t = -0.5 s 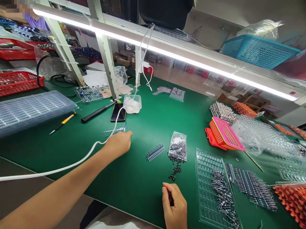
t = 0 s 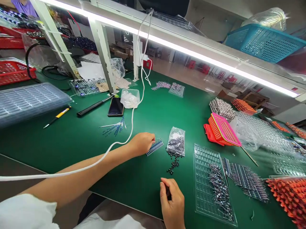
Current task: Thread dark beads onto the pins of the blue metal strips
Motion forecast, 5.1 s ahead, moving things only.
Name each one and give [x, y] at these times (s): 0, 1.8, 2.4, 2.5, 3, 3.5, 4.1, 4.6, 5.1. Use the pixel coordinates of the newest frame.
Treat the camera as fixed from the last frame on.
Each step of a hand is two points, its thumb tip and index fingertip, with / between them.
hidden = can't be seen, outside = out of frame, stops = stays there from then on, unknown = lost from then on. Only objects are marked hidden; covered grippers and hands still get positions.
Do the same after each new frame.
blue metal strip with pins: [154, 148] [154, 149] [146, 161] [145, 164] [139, 177] [135, 192] [157, 192] [162, 187] [159, 186]
left hand: [152, 141]/[153, 142] [147, 153]/[152, 152] [138, 175]/[145, 170] [136, 181]/[144, 173] [122, 210]/[137, 188] [116, 209]/[130, 205] [162, 177]/[163, 176] [168, 178]/[173, 172] [167, 173]/[170, 173]
right hand: [163, 185]/[160, 183] [162, 185]/[158, 183] [162, 185]/[158, 182] [162, 186]/[158, 183] [161, 185]/[157, 182] [161, 186]/[157, 183] [170, 186]/[170, 176] [168, 182]/[167, 185] [167, 181]/[166, 184]

